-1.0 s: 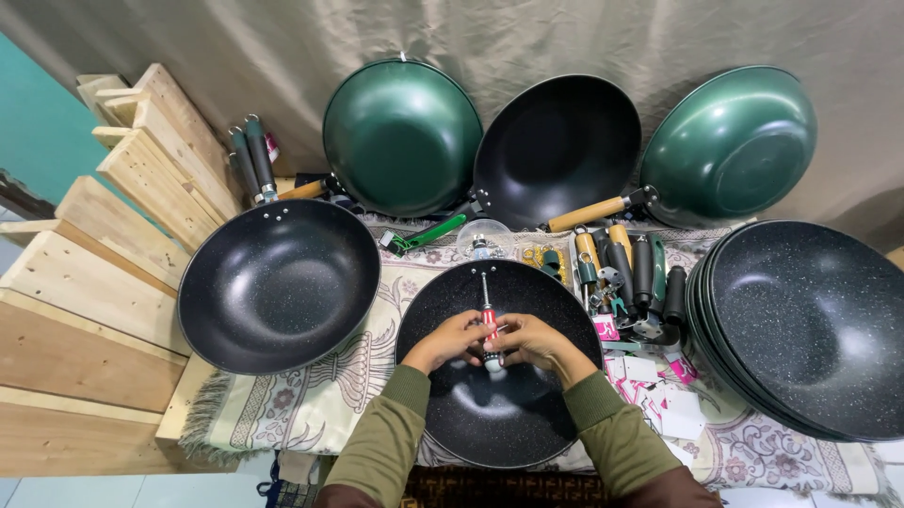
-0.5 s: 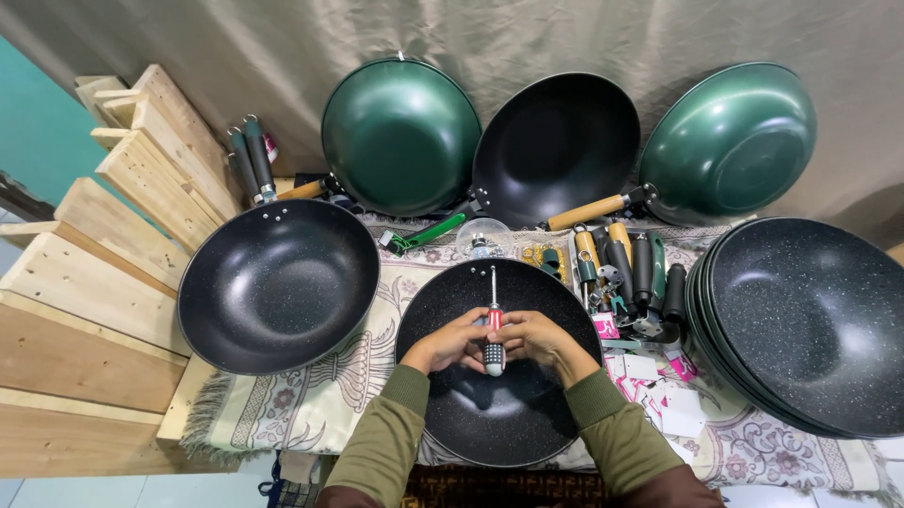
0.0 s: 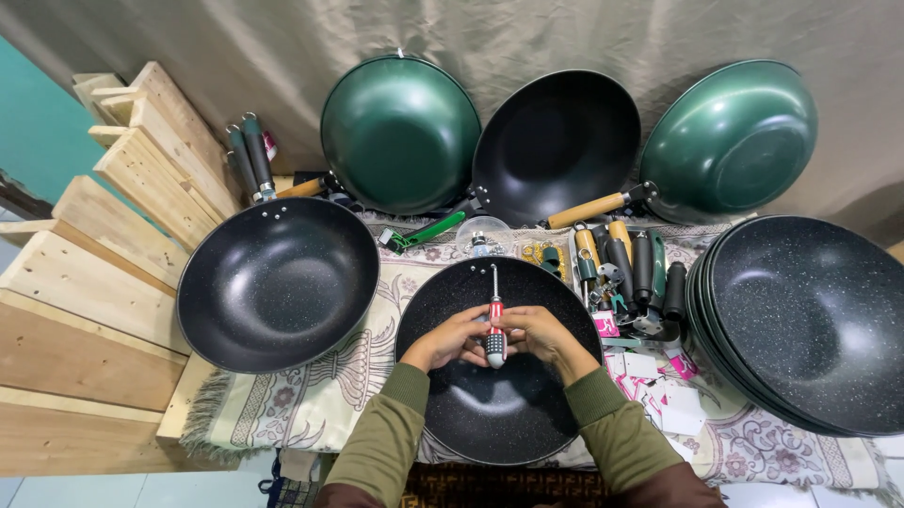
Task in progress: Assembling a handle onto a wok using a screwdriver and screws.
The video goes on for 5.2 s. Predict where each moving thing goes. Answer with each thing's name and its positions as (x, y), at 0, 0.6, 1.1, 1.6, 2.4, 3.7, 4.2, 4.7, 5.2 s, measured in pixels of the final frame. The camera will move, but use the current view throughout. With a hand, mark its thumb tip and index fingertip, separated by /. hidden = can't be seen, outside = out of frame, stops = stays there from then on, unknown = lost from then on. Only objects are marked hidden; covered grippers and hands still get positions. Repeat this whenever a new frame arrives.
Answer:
left hand: (489, 322)/(493, 307) (488, 324)/(492, 308) (495, 343)/(487, 300) (501, 338)/(493, 302) (497, 335)/(486, 294) stops

